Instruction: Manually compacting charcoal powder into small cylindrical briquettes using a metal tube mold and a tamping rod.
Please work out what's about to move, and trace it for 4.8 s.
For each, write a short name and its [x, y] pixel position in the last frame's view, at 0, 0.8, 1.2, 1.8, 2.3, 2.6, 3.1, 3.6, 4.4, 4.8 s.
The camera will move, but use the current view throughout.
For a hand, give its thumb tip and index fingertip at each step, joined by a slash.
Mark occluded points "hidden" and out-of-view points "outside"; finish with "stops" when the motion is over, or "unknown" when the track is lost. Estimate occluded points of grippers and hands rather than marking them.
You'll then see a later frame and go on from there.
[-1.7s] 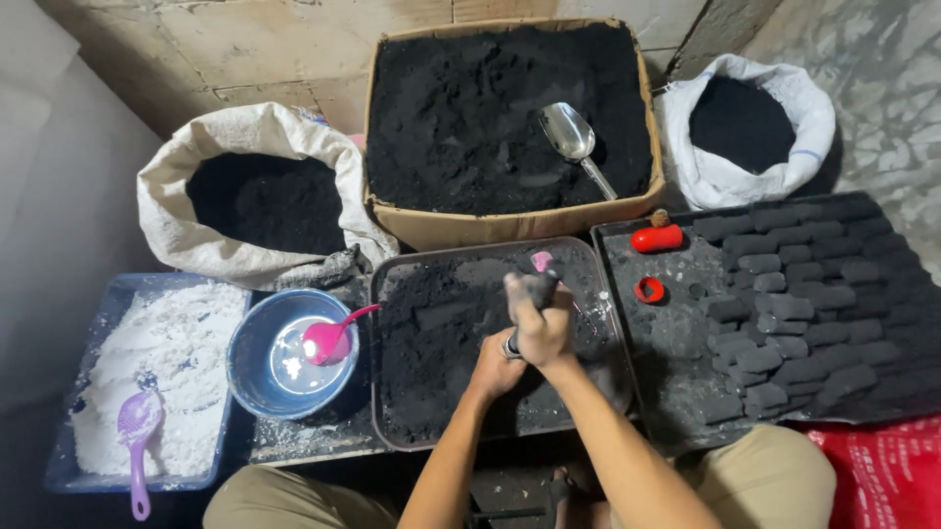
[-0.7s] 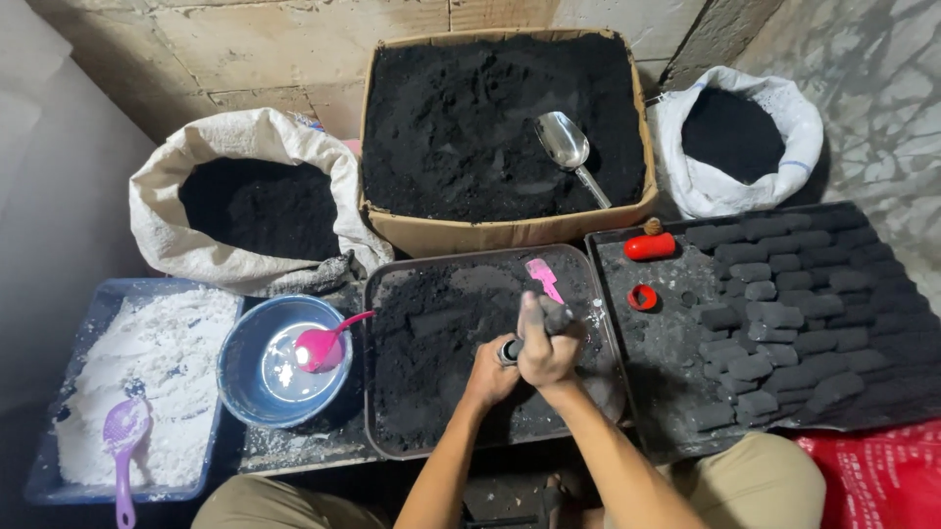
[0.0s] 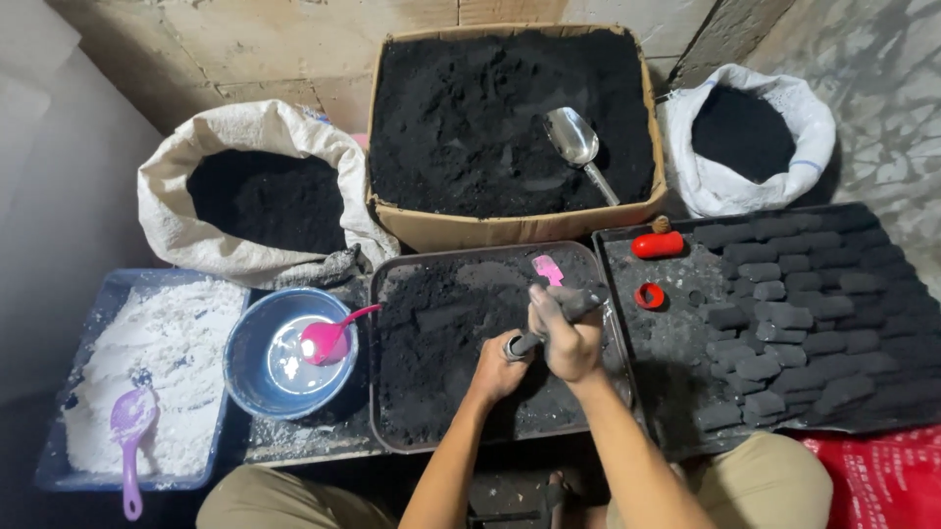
dark tamping rod: [556, 320] [550, 311] [555, 326] [558, 329] [530, 306] [537, 311] [551, 322] [545, 324] [544, 318] [553, 317]
right hand: [529, 286]/[541, 335] [522, 286]/[539, 322] [519, 306]/[538, 350] [542, 295]/[539, 344] [501, 291]/[510, 330] [499, 298]/[517, 330] [526, 287]/[536, 333] [512, 303]/[534, 340] [516, 290]/[524, 336] [523, 290]/[535, 332]

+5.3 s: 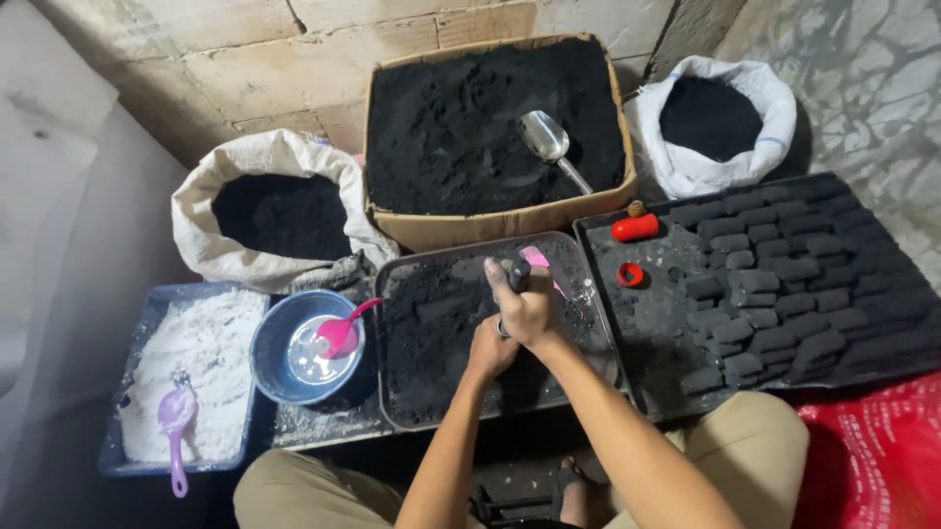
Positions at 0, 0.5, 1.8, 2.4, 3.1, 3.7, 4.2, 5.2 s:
dark tamping rod: [515, 289] [520, 291] [517, 292] [498, 292] [498, 291] [522, 308] [512, 290] [513, 297]
right hand: [490, 261]/[498, 301] [512, 252]/[505, 295] [494, 262]/[512, 291] [464, 266]/[480, 297] [463, 265]/[485, 305] [514, 271]/[512, 311] [508, 253]/[502, 300] [498, 267]/[499, 302]

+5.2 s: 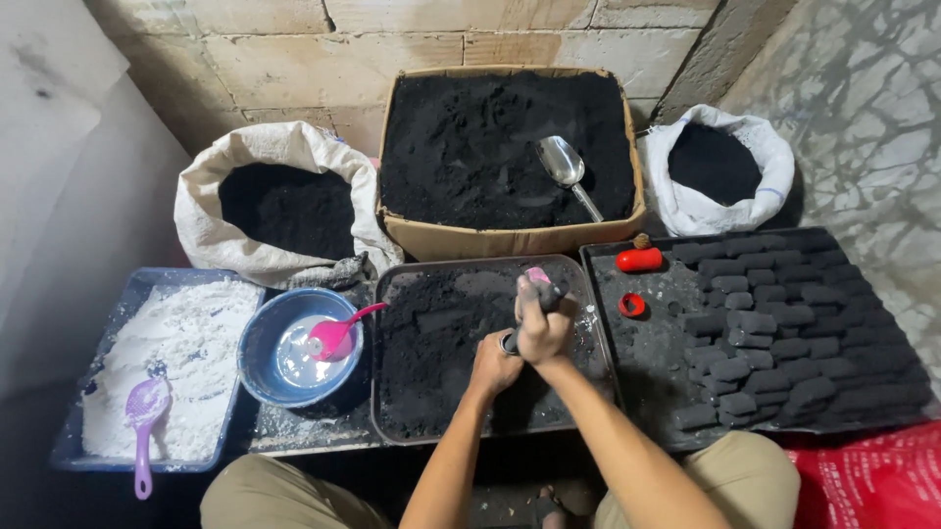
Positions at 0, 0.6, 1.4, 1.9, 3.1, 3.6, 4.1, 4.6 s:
dark tamping rod: [537, 313] [523, 307] [547, 310] [527, 312] [522, 300] [529, 302] stops
right hand: [524, 281]/[521, 317] [504, 274]/[502, 314] [537, 268]/[542, 312] [498, 290]/[512, 329] [495, 267]/[509, 305] [514, 266]/[516, 302] [526, 261]/[518, 303] [528, 258]/[516, 300]

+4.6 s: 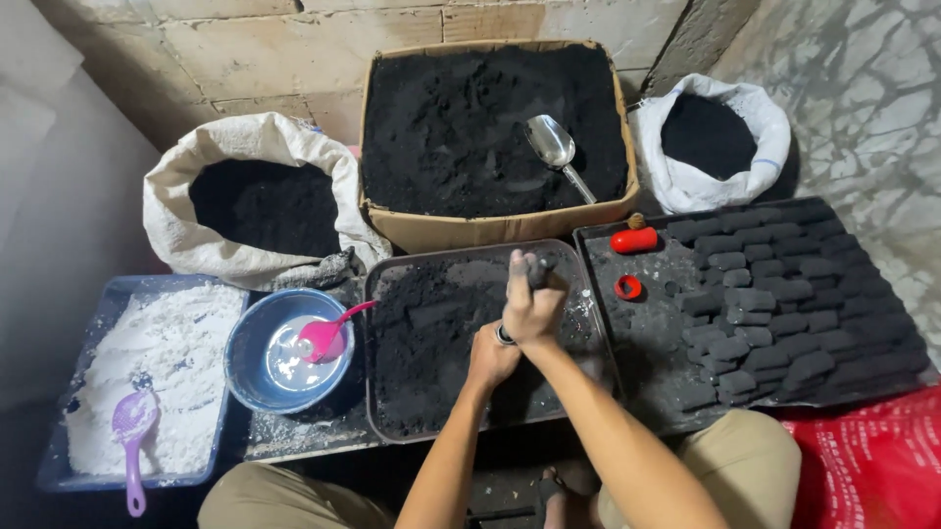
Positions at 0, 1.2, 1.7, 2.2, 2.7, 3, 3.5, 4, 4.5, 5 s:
dark tamping rod: [526, 294] [512, 295] [524, 296] [522, 294] [515, 293] [506, 297] [525, 297] [531, 306] [529, 304] [538, 292]
right hand: [519, 252]/[509, 297] [479, 271]/[498, 303] [501, 262]/[513, 297] [491, 274]/[515, 302] [486, 272]/[507, 307] [470, 287]/[496, 312] [493, 285]/[519, 312] [500, 280]/[515, 319] [508, 274]/[517, 316] [535, 252]/[524, 294]

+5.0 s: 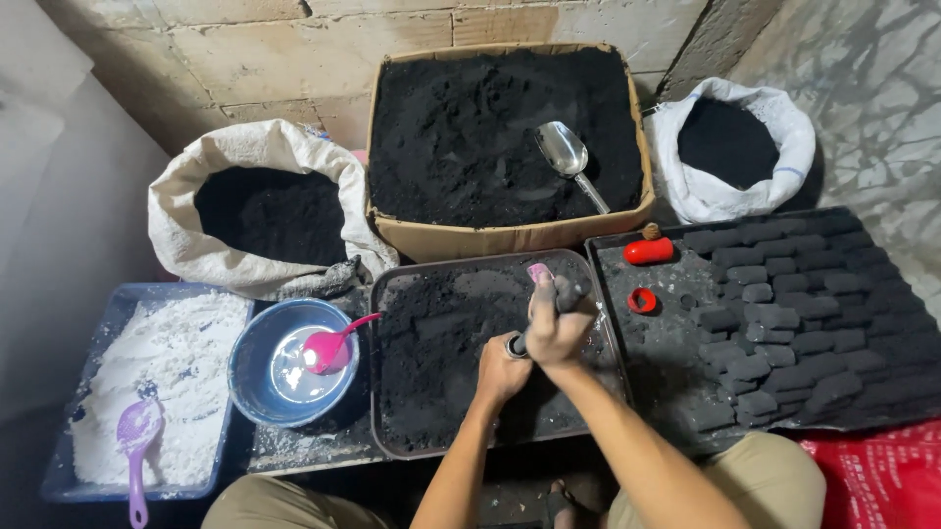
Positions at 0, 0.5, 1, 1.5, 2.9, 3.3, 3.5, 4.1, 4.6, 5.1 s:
dark tamping rod: [547, 313] [542, 307] [551, 312] [543, 314] [537, 323] [526, 320] [538, 316] [541, 329] stops
right hand: [545, 272]/[533, 315] [513, 272]/[527, 298] [543, 271]/[533, 321] [538, 279]/[526, 323] [503, 309]/[527, 343] [501, 295]/[508, 333] [512, 283]/[526, 316] [513, 281]/[530, 332] [551, 272]/[535, 308] [537, 271]/[534, 319]

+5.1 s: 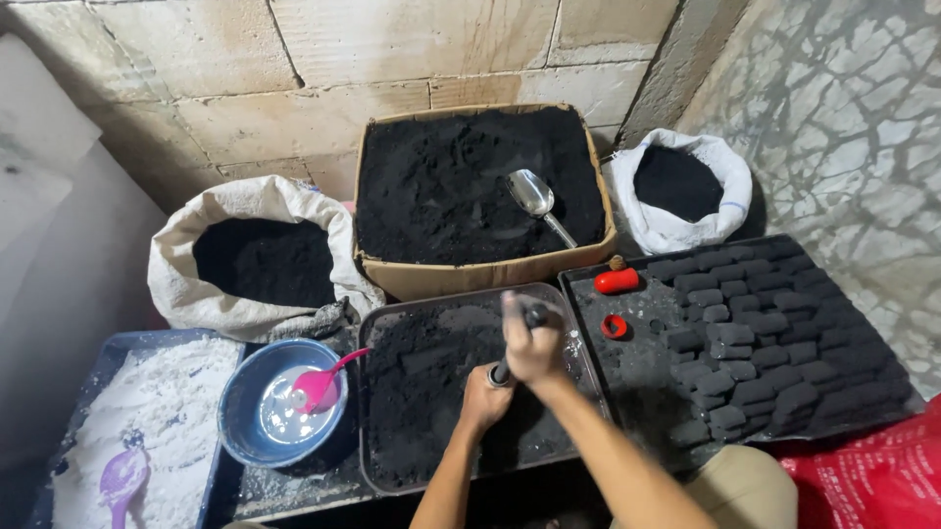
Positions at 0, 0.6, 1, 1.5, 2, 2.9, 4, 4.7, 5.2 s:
dark tamping rod: [519, 342] [500, 337] [511, 338] [512, 333] [513, 338] [502, 340] [502, 329] stops
right hand: [508, 295]/[508, 339] [462, 316]/[495, 344] [483, 302]/[510, 338] [492, 278]/[503, 327] [489, 306]/[501, 346] [465, 331]/[494, 358] [475, 289]/[487, 334] [491, 307]/[495, 348] [490, 303]/[492, 342]

